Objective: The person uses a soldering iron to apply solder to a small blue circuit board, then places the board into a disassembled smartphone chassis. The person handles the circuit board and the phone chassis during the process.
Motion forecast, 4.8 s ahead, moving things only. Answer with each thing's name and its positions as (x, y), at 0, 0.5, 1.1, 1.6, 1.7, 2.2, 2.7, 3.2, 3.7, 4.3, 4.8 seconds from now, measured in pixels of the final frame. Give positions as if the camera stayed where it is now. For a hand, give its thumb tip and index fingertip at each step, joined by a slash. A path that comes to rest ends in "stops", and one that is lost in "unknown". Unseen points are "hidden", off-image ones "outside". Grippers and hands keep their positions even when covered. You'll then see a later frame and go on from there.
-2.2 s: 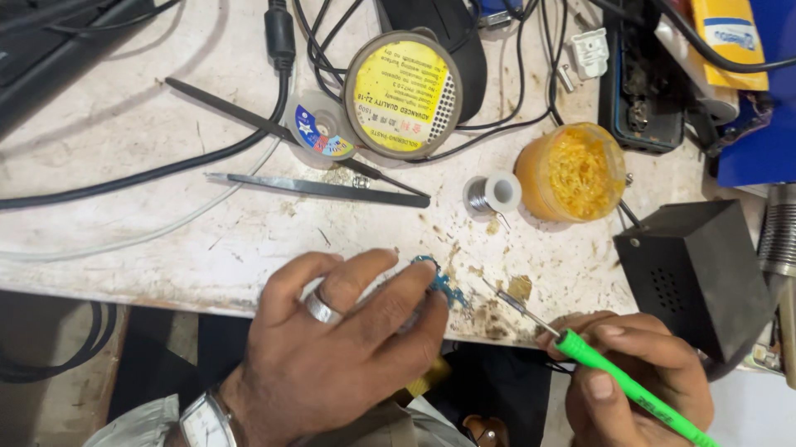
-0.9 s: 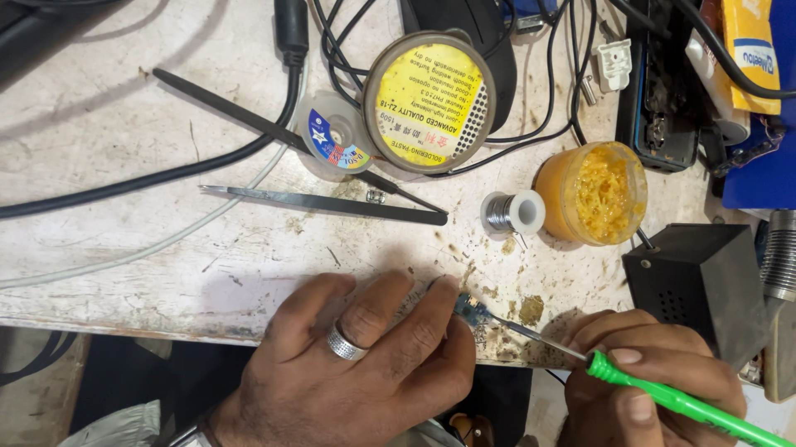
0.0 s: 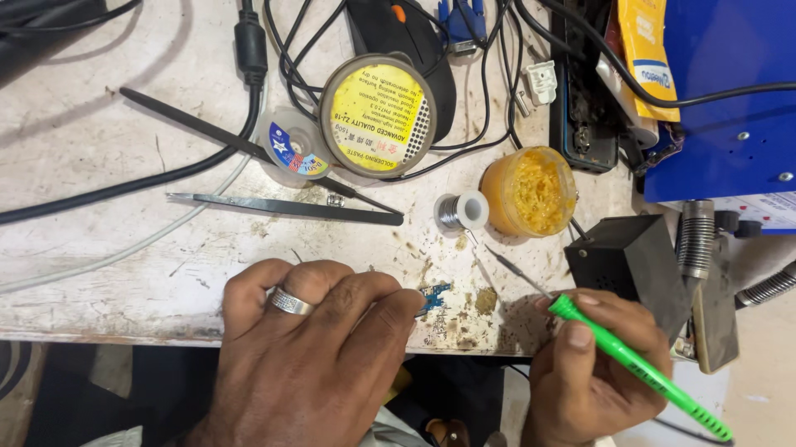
green soldering iron: (602, 338) (590, 332) (595, 351) (572, 356) (570, 356) (571, 356) (567, 363) (561, 372) stops
left hand: (396, 341)/(402, 301) (404, 331)/(405, 300) stops
right hand: (579, 316)/(591, 308) (563, 309)/(571, 304) (577, 338)/(576, 323) (543, 340)/(543, 331) (543, 337)/(542, 332) (543, 338)/(546, 331) (534, 342)/(538, 337) (530, 354)/(538, 347) (528, 354)/(539, 346) (530, 347)/(540, 344) (531, 345)/(539, 344)

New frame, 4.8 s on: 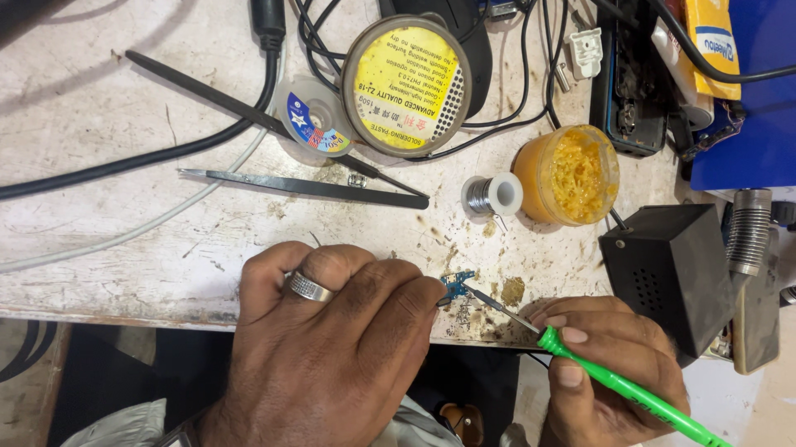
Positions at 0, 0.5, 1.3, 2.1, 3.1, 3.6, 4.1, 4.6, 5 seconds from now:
green soldering iron: (595, 371) (624, 350) (625, 342) (595, 370) (586, 380) (581, 381) (573, 386) (568, 387) (563, 390)
right hand: (561, 343)/(569, 342) (595, 327)/(610, 319) (599, 322)/(612, 312) (563, 340)/(569, 341) (561, 354)/(576, 341) (554, 357)/(571, 344) (549, 363)/(569, 349) (534, 363)/(556, 351) (521, 364)/(546, 362)

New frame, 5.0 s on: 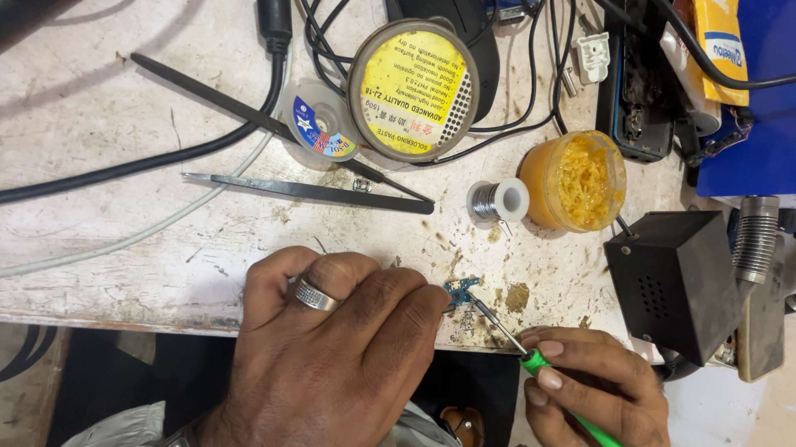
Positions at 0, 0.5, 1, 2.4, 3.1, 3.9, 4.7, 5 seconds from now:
green soldering iron: (566, 399) (564, 398) (564, 398) (577, 389) (583, 387) (559, 389) (560, 388) (574, 391)
right hand: (523, 371)/(549, 371) (521, 376)/(545, 377) (522, 375)/(544, 376) (545, 365)/(559, 351) (556, 362)/(570, 356) (529, 365)/(545, 357) (535, 364)/(547, 353) (550, 364)/(551, 364)

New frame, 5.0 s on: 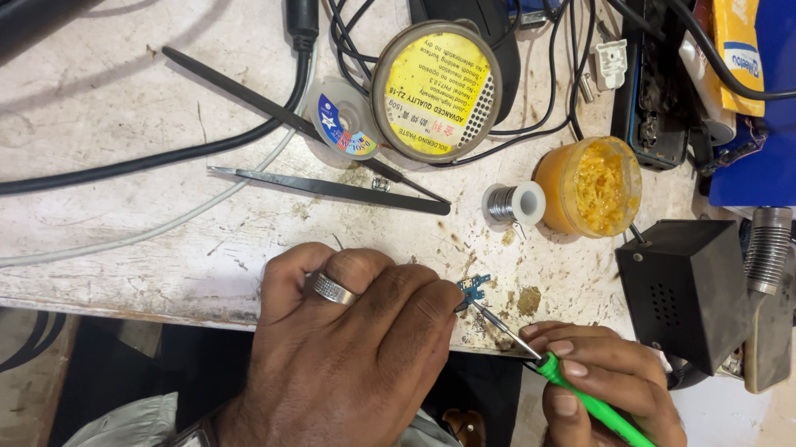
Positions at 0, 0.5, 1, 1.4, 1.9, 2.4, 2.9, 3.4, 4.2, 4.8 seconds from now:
green soldering iron: (586, 399) (576, 396) (574, 398) (575, 397) (610, 400) (591, 383) (585, 394) (579, 392) (656, 401) (600, 382)
right hand: (562, 371)/(563, 370) (551, 368)/(558, 363) (552, 372)/(558, 365) (553, 370)/(560, 363) (598, 381)/(597, 372) (569, 371)/(589, 361) (545, 372)/(563, 367) (543, 369)/(559, 360) (609, 378)/(608, 361) (559, 367)/(579, 351)

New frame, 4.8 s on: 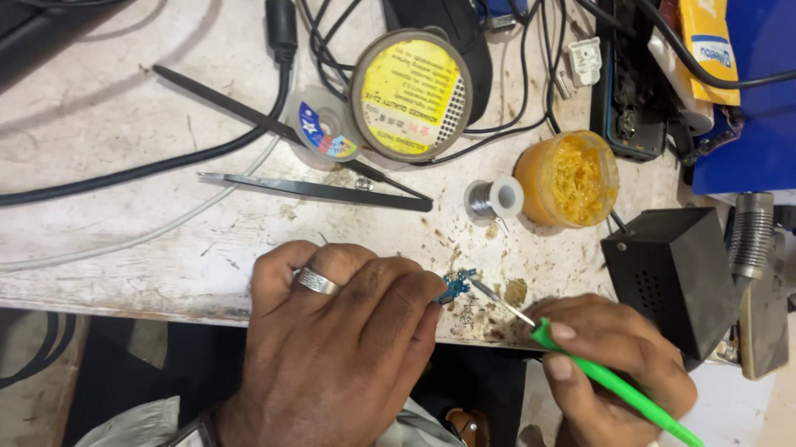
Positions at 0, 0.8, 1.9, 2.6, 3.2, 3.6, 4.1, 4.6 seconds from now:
green soldering iron: (588, 369) (579, 368) (576, 370) (573, 375) (574, 374) (616, 348) (616, 357) (619, 365)
right hand: (549, 356)/(567, 340) (541, 350)/(559, 334) (543, 350)/(557, 331) (536, 354)/(556, 342) (542, 353)/(558, 339) (587, 328)/(596, 317) (591, 339)/(592, 332) (590, 344)/(598, 332)

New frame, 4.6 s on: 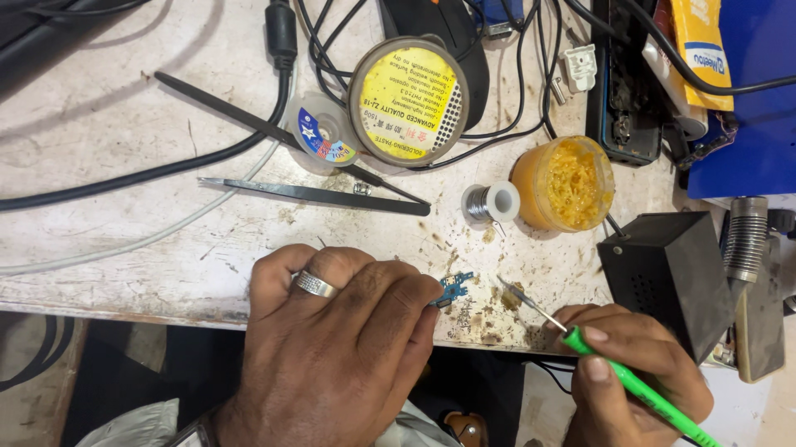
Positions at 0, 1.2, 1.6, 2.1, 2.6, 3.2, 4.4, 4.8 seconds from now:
green soldering iron: (616, 370) (579, 377) (581, 375) (579, 376) (571, 385) (571, 381) (566, 383) (580, 368)
right hand: (587, 349)/(594, 338) (544, 356)/(560, 344) (549, 355)/(563, 340) (543, 353)/(559, 339) (531, 357)/(550, 348) (529, 354)/(548, 342) (519, 356)/(540, 348) (544, 349)/(568, 340)

